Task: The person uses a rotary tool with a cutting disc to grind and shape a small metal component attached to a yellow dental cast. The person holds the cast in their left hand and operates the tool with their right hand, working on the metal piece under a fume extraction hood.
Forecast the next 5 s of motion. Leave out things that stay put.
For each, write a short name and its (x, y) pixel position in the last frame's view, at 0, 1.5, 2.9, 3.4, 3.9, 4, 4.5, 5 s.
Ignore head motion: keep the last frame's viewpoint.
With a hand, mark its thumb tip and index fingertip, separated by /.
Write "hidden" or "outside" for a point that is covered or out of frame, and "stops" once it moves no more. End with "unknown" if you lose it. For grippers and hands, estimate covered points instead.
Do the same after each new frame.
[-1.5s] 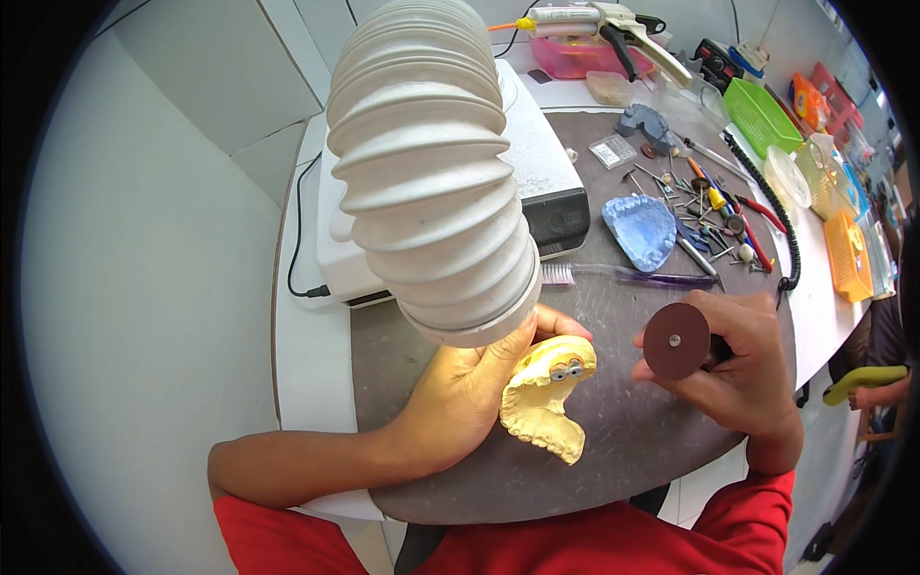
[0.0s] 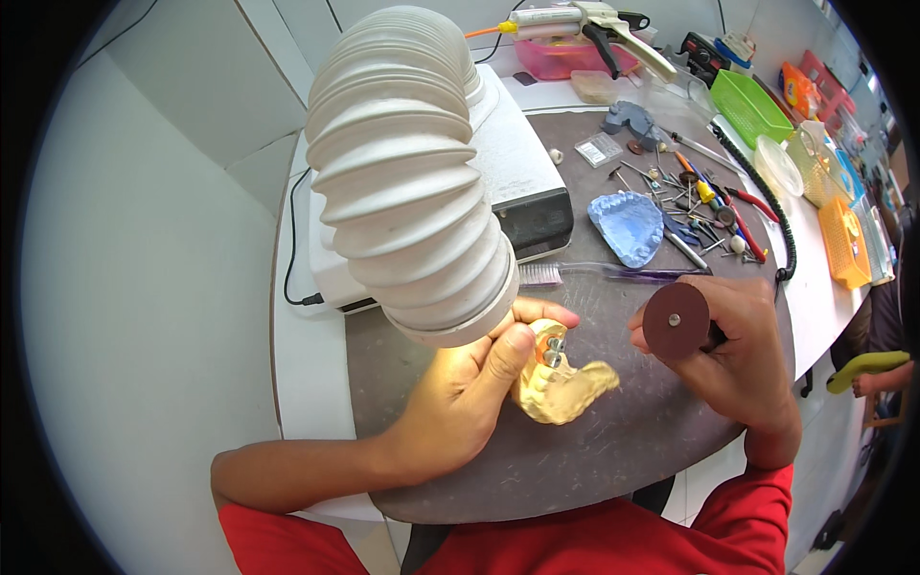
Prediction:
yellow dental cast: (555, 388) (579, 339) stops
small metal dental crown piece: (555, 352) (563, 345) (541, 345) (508, 341) (481, 337) (481, 337) (467, 344) (452, 351)
rotary tool with cutting disc: (704, 331) (647, 351) (630, 327) (663, 319) (682, 267) (683, 283) (647, 306) (632, 296)
left hand: (525, 323)/(560, 325) (564, 366)/(568, 317) (521, 357)/(533, 321) (481, 358)/(476, 335) (419, 358)/(412, 374) (446, 369)/(430, 379) (472, 358)/(468, 335) (448, 360)/(440, 347)
right hand: (642, 350)/(656, 329) (598, 364)/(596, 335) (555, 367)/(635, 318) (585, 354)/(660, 316) (626, 306)/(692, 286) (636, 315)/(689, 293) (666, 329)/(663, 304) (657, 327)/(652, 291)

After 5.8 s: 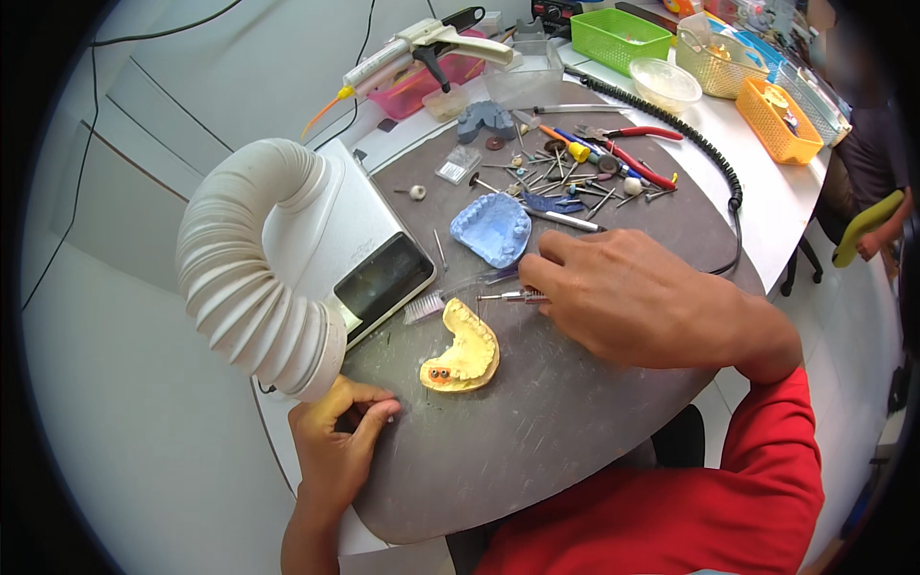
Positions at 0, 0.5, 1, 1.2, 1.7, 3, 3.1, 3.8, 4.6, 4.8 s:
small metal dental crown piece: (392, 415) (386, 420) (386, 420) (385, 421) (432, 384) (469, 404) stops
rotary tool with cutting disc: (538, 296) (558, 287) (560, 283) (563, 283) (550, 310) stops
left hand: (397, 405)/(381, 406) (340, 382)/(359, 395) (385, 430)/(379, 405) (394, 436)/(380, 410) (435, 399)/(432, 364) (467, 422)/(457, 397) (468, 423)/(458, 397) (466, 423)/(460, 403) (461, 422)/(455, 401) (464, 423)/(451, 394)
right hand: (573, 308)/(556, 280) (567, 297)/(563, 272) (565, 297)/(561, 266) (570, 298)/(560, 259) (494, 405)/(486, 367) (492, 412)/(469, 390) (492, 411)/(469, 390) (492, 404)/(459, 394) (493, 405)/(462, 388) (494, 405)/(469, 389)

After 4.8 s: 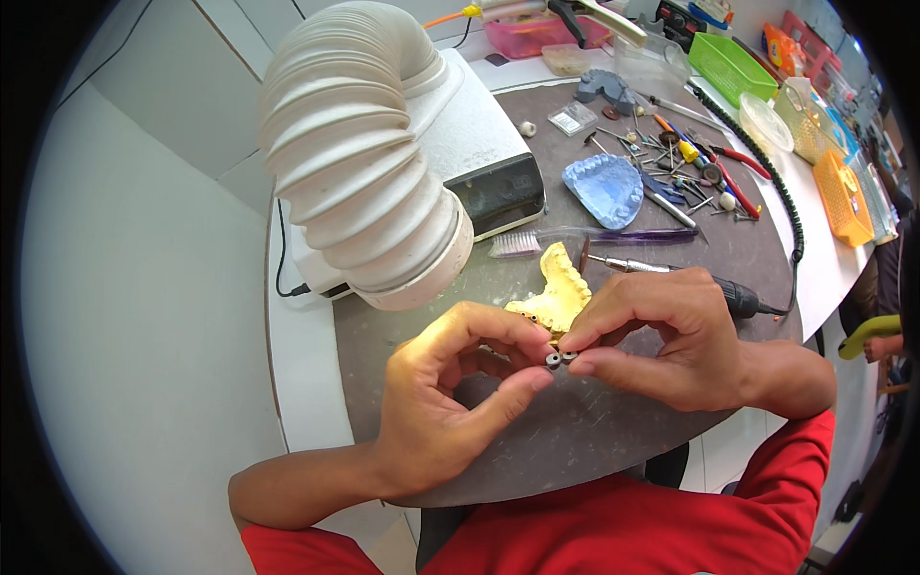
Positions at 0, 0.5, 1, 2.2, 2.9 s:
small metal dental crown piece: (559, 358) (556, 365) (478, 286) (507, 353) (506, 354)
rotary tool with cutting disc: (681, 277) (681, 277) (659, 274) (601, 315) (590, 316)
left hand: (542, 379)/(540, 343) (539, 381)/(541, 348) (468, 290)/(476, 268) (486, 351)/(500, 329) (491, 352)/(506, 332)
right hand: (584, 366)/(566, 342) (584, 362)/(569, 345) (634, 294)/(658, 259) (538, 385)/(618, 301) (535, 381)/(614, 302)

